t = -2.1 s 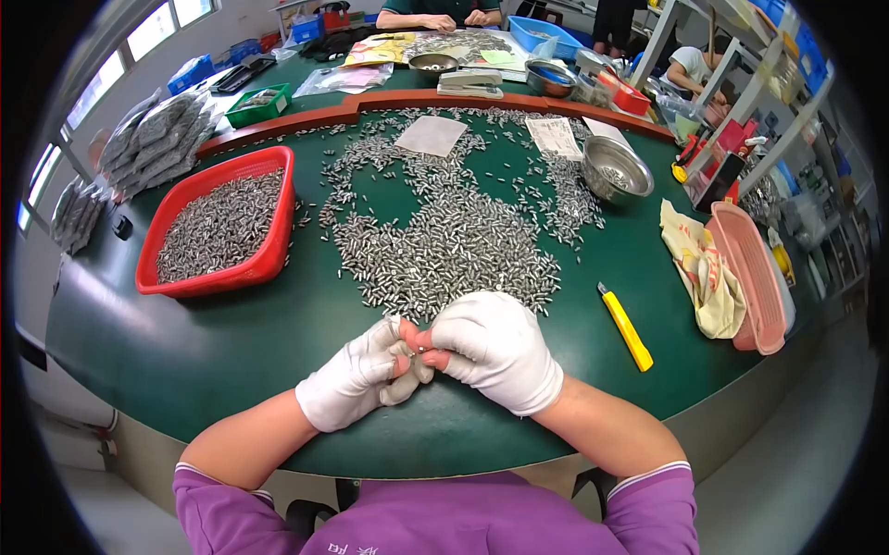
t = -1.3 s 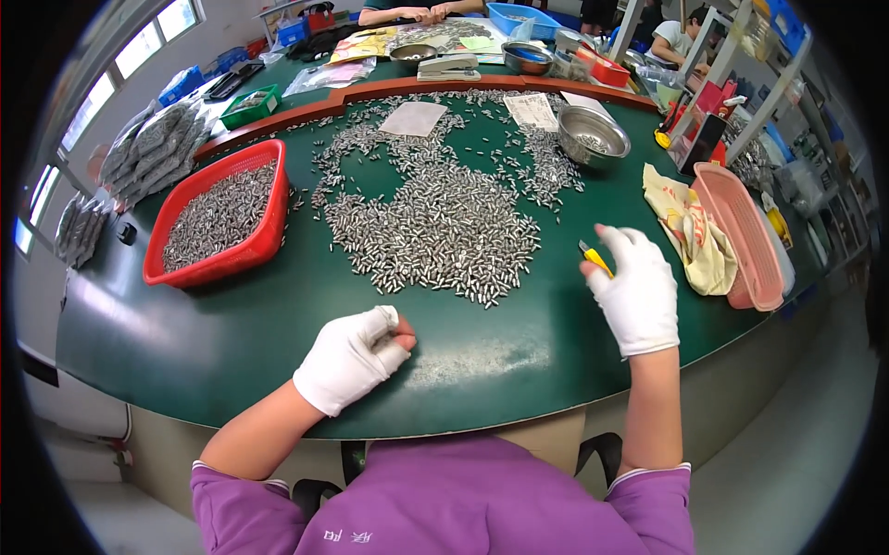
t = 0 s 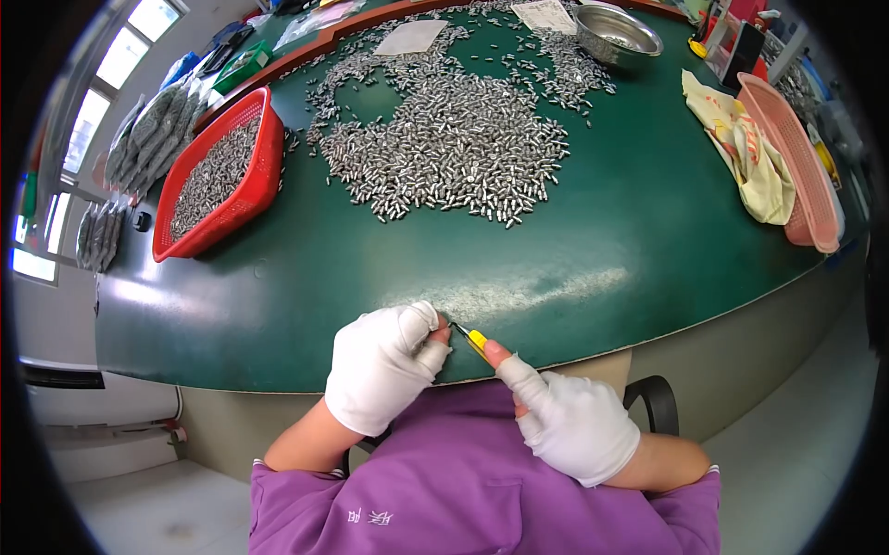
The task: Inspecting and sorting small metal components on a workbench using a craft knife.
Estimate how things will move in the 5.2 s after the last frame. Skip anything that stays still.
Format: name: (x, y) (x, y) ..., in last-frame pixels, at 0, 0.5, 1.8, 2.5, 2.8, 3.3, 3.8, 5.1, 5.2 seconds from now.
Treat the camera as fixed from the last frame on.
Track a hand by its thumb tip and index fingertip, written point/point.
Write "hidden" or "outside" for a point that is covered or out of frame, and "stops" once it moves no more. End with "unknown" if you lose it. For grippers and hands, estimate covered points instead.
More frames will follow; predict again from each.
yellow craft knife: (489, 352) (487, 349) (620, 199) stops
left hand: (445, 333)/(434, 333) (444, 333)/(433, 336) (385, 222)/(407, 212) (400, 231)/(406, 229) (386, 212)/(399, 224) (380, 210)/(404, 217) (396, 217)/(412, 226) (392, 216)/(408, 223) (392, 215)/(410, 218)
right hand: (528, 405)/(494, 343) (523, 410)/(490, 342) (446, 222)/(447, 207) (425, 232)/(417, 216) (453, 205)/(442, 195) (450, 228)/(444, 215) (429, 215)/(430, 202) (438, 221)/(419, 205) (451, 197)/(438, 183)

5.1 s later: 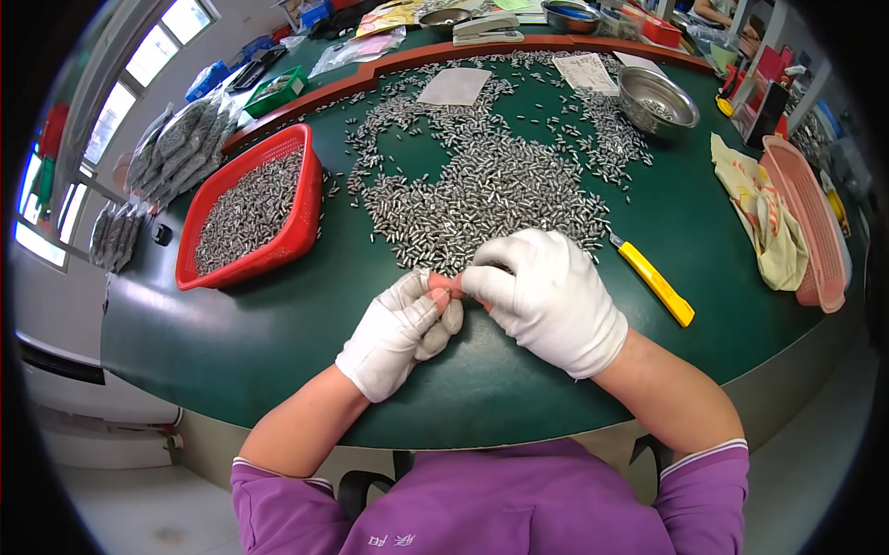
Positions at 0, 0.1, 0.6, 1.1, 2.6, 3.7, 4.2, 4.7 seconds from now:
left hand: (442, 287)/(456, 292) (442, 286)/(457, 287) (430, 273)/(454, 282) (453, 303)/(465, 308) (452, 304)/(461, 294) (453, 311)/(445, 309) (449, 306)/(445, 311) (440, 302)/(442, 308)
right hand: (487, 297)/(471, 281) (502, 274)/(491, 260) (503, 286)/(501, 277) (472, 318)/(477, 297) (470, 304)/(473, 287) (470, 312)/(483, 297) (467, 312)/(482, 298) (469, 298)/(482, 285)

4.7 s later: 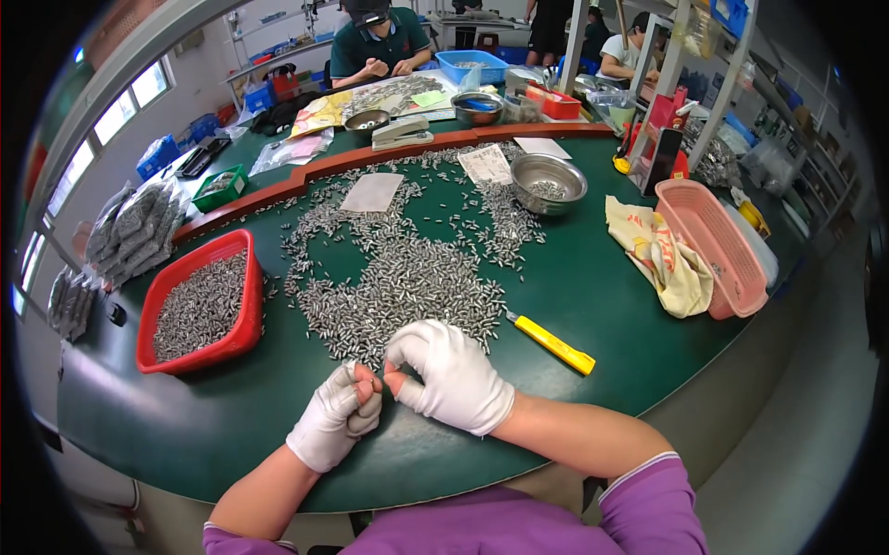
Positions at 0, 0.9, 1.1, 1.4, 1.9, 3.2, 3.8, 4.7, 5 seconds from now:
yellow craft knife: (551, 341) (546, 339) (557, 332) (534, 450) (475, 468) (472, 463) (545, 346) (554, 358) (554, 358)
handful of small metal pins: hidden hidden hidden hidden hidden hidden (386, 406) (413, 418) hidden
left hand: (367, 382)/(370, 388) (403, 437)/(400, 430) (413, 436)/(408, 428) (411, 443)/(409, 431) (420, 453)/(417, 445) (423, 457)/(421, 452) (390, 381)/(397, 391) (436, 427)/(438, 421) (429, 421)/(433, 420)
right hand: (391, 378)/(400, 366) (555, 346)/(564, 320) (567, 340)/(576, 328) (538, 473)/(536, 427) (507, 496)/(483, 455) (508, 492)/(472, 458) (536, 378)/(529, 360) (439, 430)/(444, 418) (443, 433)/(440, 419)

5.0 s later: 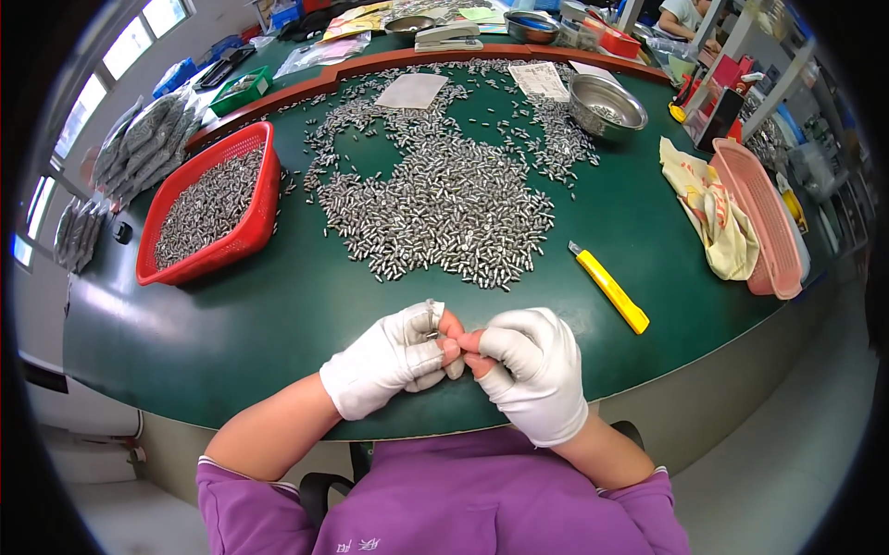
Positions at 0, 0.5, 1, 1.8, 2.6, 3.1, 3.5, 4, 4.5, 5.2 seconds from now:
yellow craft knife: (608, 287) (608, 287) (610, 330) (497, 410) (494, 407) (613, 269) (620, 280) stops
handful of small metal pins: hidden hidden hidden hidden hidden hidden (398, 326) (399, 324) (387, 311) (381, 298)
left hand: (457, 343)/(460, 343) (441, 325)/(441, 334) (434, 369)/(432, 364) (449, 390)/(447, 382) (444, 390)/(436, 383) (402, 278)/(408, 293) (404, 296)/(411, 300) (408, 302)/(419, 295) (391, 284)/(400, 282) (383, 269)/(395, 266)
right hand: (470, 359)/(470, 342) (574, 305)/(588, 277) (612, 350)/(609, 326) (521, 451)/(502, 398) (525, 450)/(502, 393) (614, 310)/(613, 274) (522, 307)/(514, 289) (525, 311)/(532, 304) (531, 343)/(529, 331) (525, 341)/(531, 329)

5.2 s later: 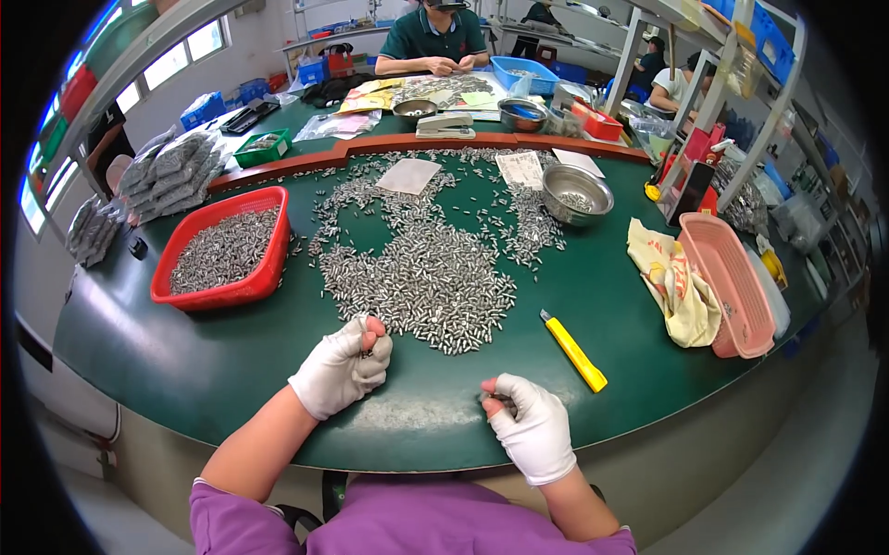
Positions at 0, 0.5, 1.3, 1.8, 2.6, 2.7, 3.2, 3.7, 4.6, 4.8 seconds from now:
yellow craft knife: (574, 351) (574, 351) (574, 351) (574, 351) (574, 351) (574, 351) (574, 351) (572, 346) (451, 452) (452, 451)
small metal pin: (485, 395) hidden hidden hidden (483, 405) (477, 408) (448, 418) (418, 427) stops
left hand: (369, 329)/(379, 328) (398, 333)/(409, 334) (367, 324)/(368, 307) (169, 202)/(179, 199) (331, 348)/(331, 328) (386, 403)/(385, 385) (421, 428)/(423, 417) (410, 430)/(409, 421) stops
right hand: (486, 402)/(492, 392) (486, 409)/(505, 403) (486, 411)/(506, 407) (485, 411)/(502, 406) (487, 411)/(493, 402) (483, 415)/(490, 403) (428, 429)/(428, 417) (571, 362)/(591, 336) (474, 491)/(456, 441) (476, 490)/(456, 440)

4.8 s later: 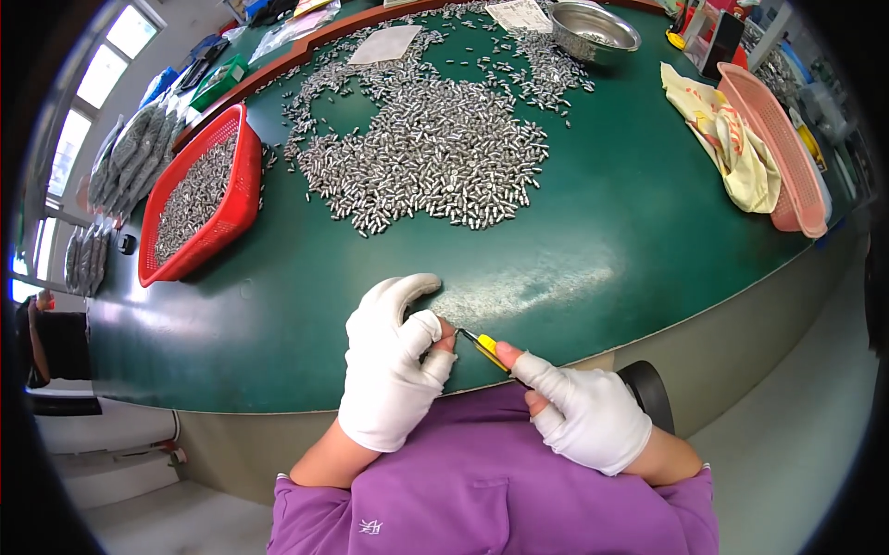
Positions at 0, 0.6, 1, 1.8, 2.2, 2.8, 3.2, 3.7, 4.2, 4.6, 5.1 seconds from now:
yellow craft knife: (499, 358) (516, 331) (548, 251) (553, 253) (561, 249) (565, 249) (562, 252) (557, 257) (550, 259) (546, 260) (552, 265)
small metal pin: (456, 332) (452, 334) (405, 319) (325, 267) hidden hidden hidden hidden hidden hidden hidden
left hand: (439, 337)/(437, 331) (437, 340)/(433, 331) (407, 324)/(392, 315) (305, 260)/(327, 254) (302, 184)/(302, 183) (365, 182)/(357, 180) (381, 201)/(368, 187) (383, 251)/(369, 240) (373, 242)/(361, 239) (375, 299)/(377, 292) (420, 333)/(414, 329)
right hand: (534, 401)/(502, 342) (545, 371)/(524, 314) (564, 297)/(552, 232) (568, 296)/(557, 230) (572, 284)/(567, 227) (575, 278)/(574, 223) (575, 286)/(568, 231) (571, 293)/(560, 233) (565, 295)/(555, 235) (560, 296)/(550, 236) (564, 313)/(557, 252)

